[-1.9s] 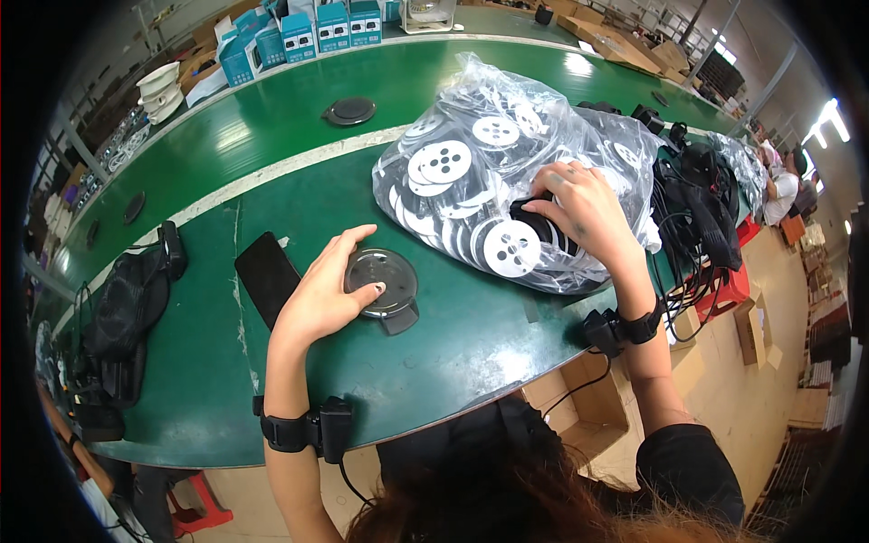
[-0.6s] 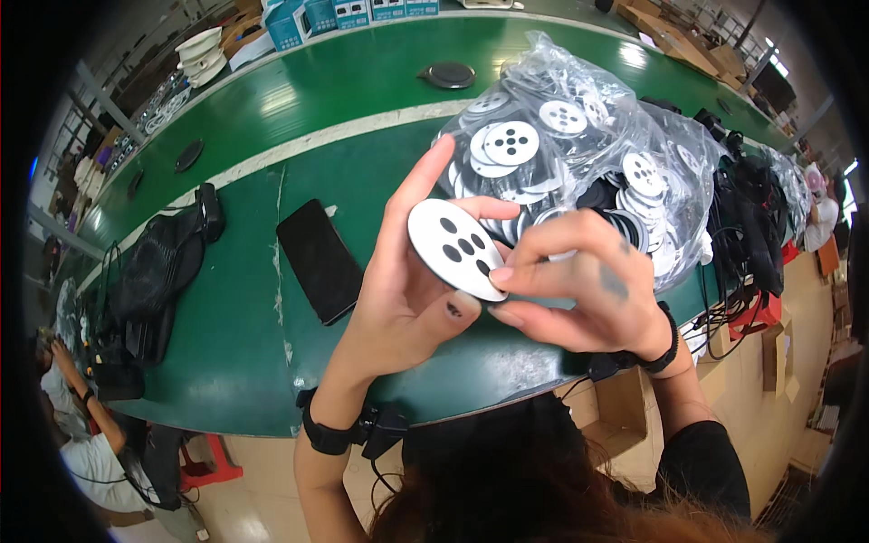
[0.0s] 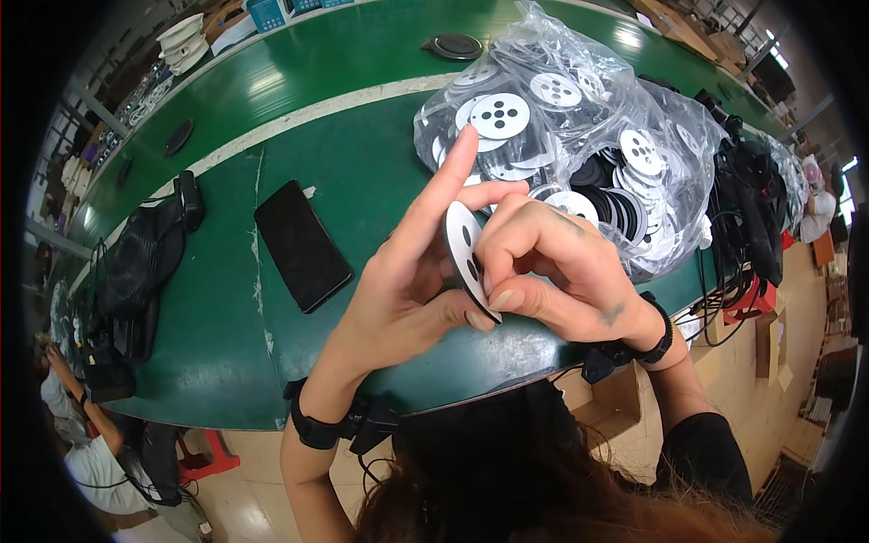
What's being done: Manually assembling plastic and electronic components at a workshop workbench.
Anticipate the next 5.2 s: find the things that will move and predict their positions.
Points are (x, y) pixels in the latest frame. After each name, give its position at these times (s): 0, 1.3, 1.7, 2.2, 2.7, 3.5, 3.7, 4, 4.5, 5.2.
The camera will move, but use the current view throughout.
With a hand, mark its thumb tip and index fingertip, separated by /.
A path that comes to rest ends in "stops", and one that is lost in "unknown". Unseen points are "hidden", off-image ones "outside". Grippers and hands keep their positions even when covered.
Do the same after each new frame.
left hand: (513, 336)/(441, 128) (518, 349)/(437, 125) (517, 350)/(429, 128) (515, 347)/(432, 130) (514, 352)/(439, 130) (480, 281)/(462, 130) (484, 287)/(463, 135) (521, 329)/(439, 137) (503, 319)/(458, 141) (499, 319)/(456, 142)
right hand: (488, 320)/(498, 282) (518, 319)/(505, 297) (517, 317)/(506, 294) (518, 315)/(506, 293) (518, 314)/(506, 292) (521, 309)/(511, 292) (522, 302)/(510, 290) (521, 319)/(508, 296) (518, 309)/(510, 295) (522, 300)/(514, 287)

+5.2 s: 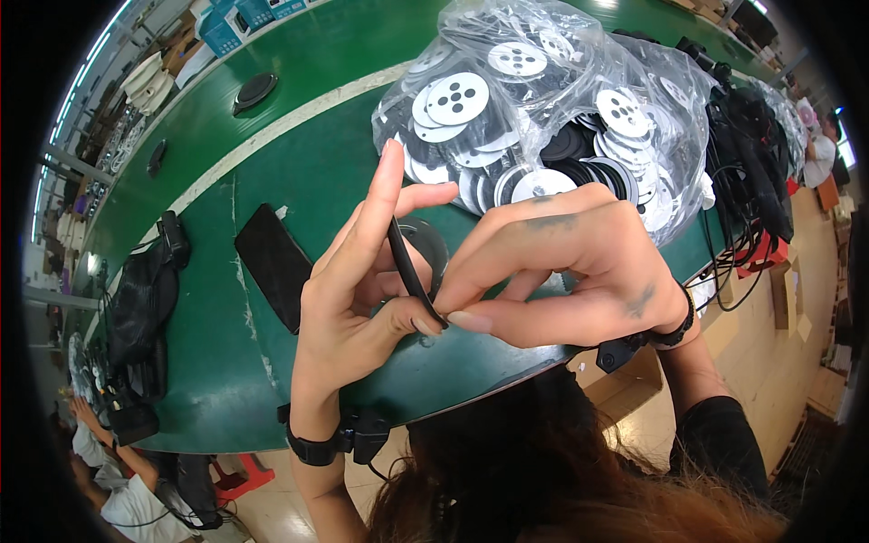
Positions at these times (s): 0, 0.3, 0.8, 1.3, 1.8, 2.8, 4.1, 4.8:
black adhesive rubber pad: (413, 274) (414, 272) (414, 271) (412, 260) (422, 272) (445, 271) (405, 251) (390, 253)
white perforated backing paper: hidden hidden hidden hidden (421, 263) (504, 272) hidden hidden
left hand: (459, 335)/(389, 146) (460, 330)/(394, 148) (460, 323)/(396, 148) (460, 310)/(397, 153) (472, 336)/(435, 169) (401, 277)/(455, 187) (326, 257)/(413, 167) (296, 252)/(391, 171)
right hand: (485, 311)/(469, 301) (479, 309)/(468, 296) (478, 307)/(479, 295) (487, 296)/(474, 289) (479, 310)/(475, 299) (549, 278)/(542, 262) (546, 359)/(547, 354) (536, 320)/(537, 311)

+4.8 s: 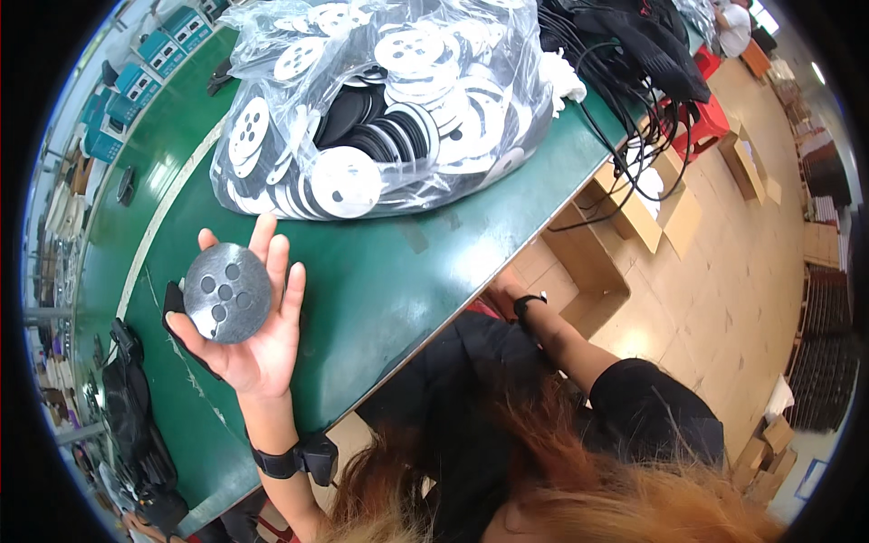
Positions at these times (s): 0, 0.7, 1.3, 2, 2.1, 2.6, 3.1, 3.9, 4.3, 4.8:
black adhesive rubber pad: (227, 292) (199, 281) (215, 306) (356, 400) (347, 398) (299, 350) (320, 314) (344, 279) (329, 337) (336, 259)
smoky translucent plastic lid: (269, 286) (269, 286) (269, 286) (269, 286) (269, 286) (269, 286) (269, 286) (249, 302) (276, 344) (334, 366)
left hand: (159, 323)/(204, 226) (148, 307)/(176, 223) (143, 346)/(196, 226) (273, 439)/(335, 308) (271, 431)/(332, 310) (260, 385)/(297, 288) (278, 352)/(372, 265) (232, 328)/(230, 306) (230, 378)/(238, 333) (341, 409)/(331, 410)
right hand: (483, 277)/(481, 267) (495, 321)/(492, 314) (562, 285)/(538, 270) (425, 450)/(302, 333) (409, 444)/(295, 328) (345, 366)/(299, 361) (347, 323)/(265, 294) (386, 337)/(328, 202) (382, 403)/(317, 290) (470, 196)/(259, 202)

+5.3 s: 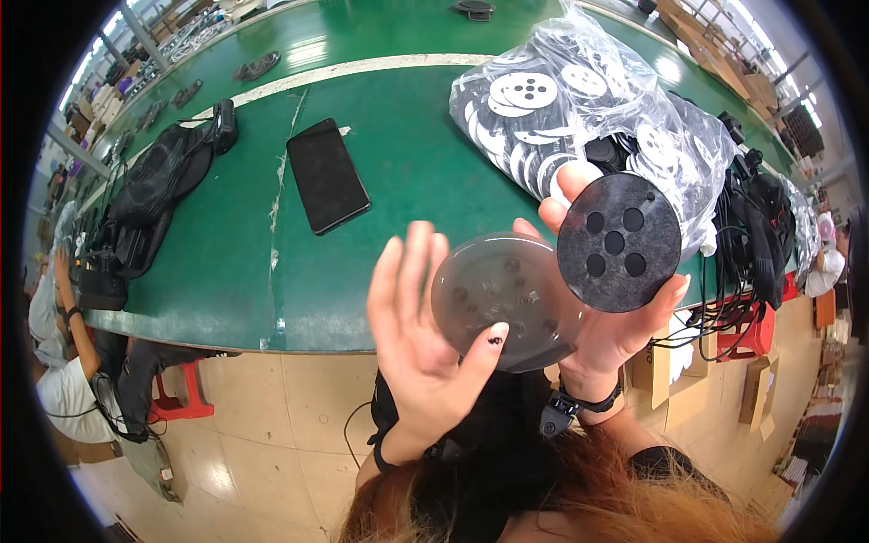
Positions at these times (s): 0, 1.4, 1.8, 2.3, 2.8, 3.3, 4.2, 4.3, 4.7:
black adhesive rubber pad: (618, 243) (531, 295) (507, 319) (504, 323) (506, 330) (492, 340) (477, 316) (480, 310) (474, 296)
smoky translucent plastic lid: (506, 301) (470, 340) (475, 347) (476, 350) (479, 351) (466, 347) (477, 307) (482, 304) (477, 290)
left hand: (490, 330)/(408, 250) (491, 426)/(443, 275) (497, 423)/(445, 290) (508, 437)/(432, 298) (514, 427)/(435, 299) (477, 436)/(427, 294) (383, 330)/(450, 256) (416, 320)/(461, 256) (462, 308)/(456, 239)
right hand: (701, 285)/(609, 170) (560, 331)/(595, 245) (546, 341)/(564, 265) (537, 347)/(556, 280) (535, 358)/(564, 287) (519, 396)/(541, 288) (514, 337)/(507, 226) (511, 310)/(507, 241) (512, 261)/(536, 276)

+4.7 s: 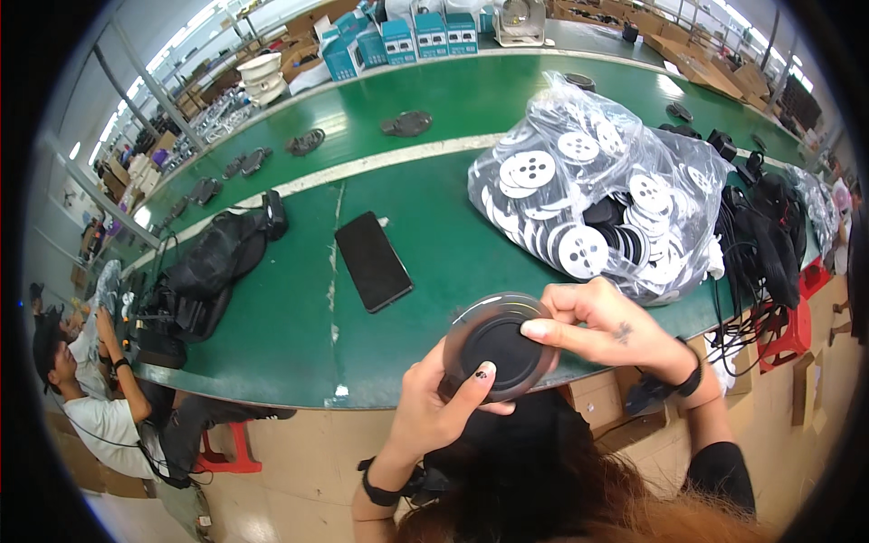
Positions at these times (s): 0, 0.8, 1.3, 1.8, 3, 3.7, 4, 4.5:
black adhesive rubber pad: (500, 353) (484, 110) (516, 104) (516, 104) (516, 104) hidden hidden hidden
smoky translucent plastic lid: (500, 348) (483, 109) (515, 104) (515, 104) (515, 104) hidden hidden hidden
smoky translucent plastic lid: (407, 124) (407, 124) (407, 132) (423, 197) (477, 248) (467, 253) stops
black adhesive rubber pad: (582, 251) (582, 251) (582, 251) (582, 251) (607, 230) (510, 246) (507, 257) (506, 260)
white perforated backing paper: (582, 251) (582, 251) (582, 251) (582, 251) (607, 230) (510, 246) (507, 257) (506, 260)
left hand: (489, 362)/(481, 310) (495, 263)/(516, 268) (483, 248)/(503, 259) (406, 217)/(440, 209) (464, 272)/(470, 238) (490, 302)/(495, 283) (484, 305)/(494, 295) (480, 303)/(491, 291)
right hand: (522, 324)/(545, 332) (474, 105)/(489, 83) (424, 134)/(420, 122) (447, 292)/(415, 267) (621, 220)/(631, 216) (540, 240)/(548, 232) (534, 244)/(544, 239) (531, 255)/(549, 239)

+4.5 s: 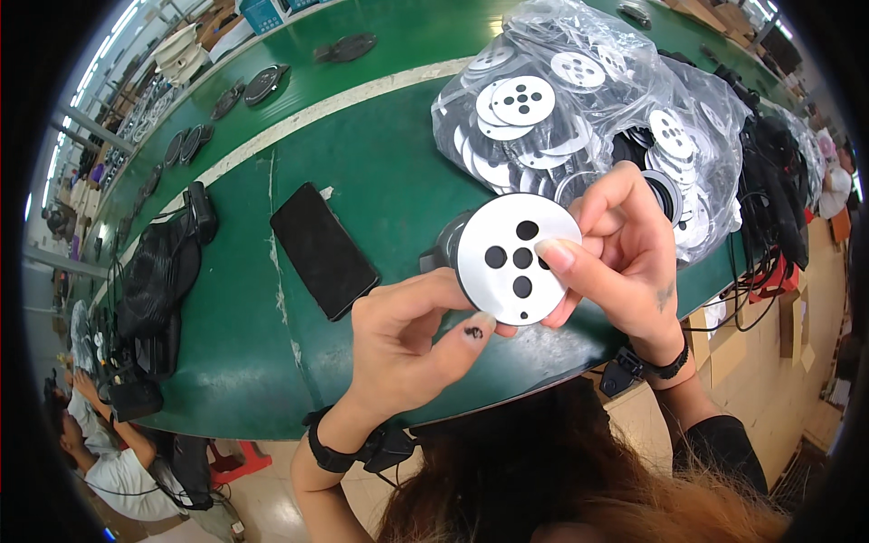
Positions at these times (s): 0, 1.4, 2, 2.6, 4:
black adhesive rubber pad: (519, 259) (477, 291) (480, 290) (471, 290) (452, 251)
white perforated backing paper: (519, 259) (470, 253) (475, 252) (467, 267) (523, 254)
left hand: (482, 324)/(497, 303) (495, 350)/(477, 309) (501, 345)/(486, 311) (508, 364)/(468, 304) (411, 251)/(430, 210)
right hand: (558, 250)/(580, 219) (522, 339)/(508, 304) (529, 344)/(518, 320) (523, 343)/(519, 327) (568, 273)/(570, 261)

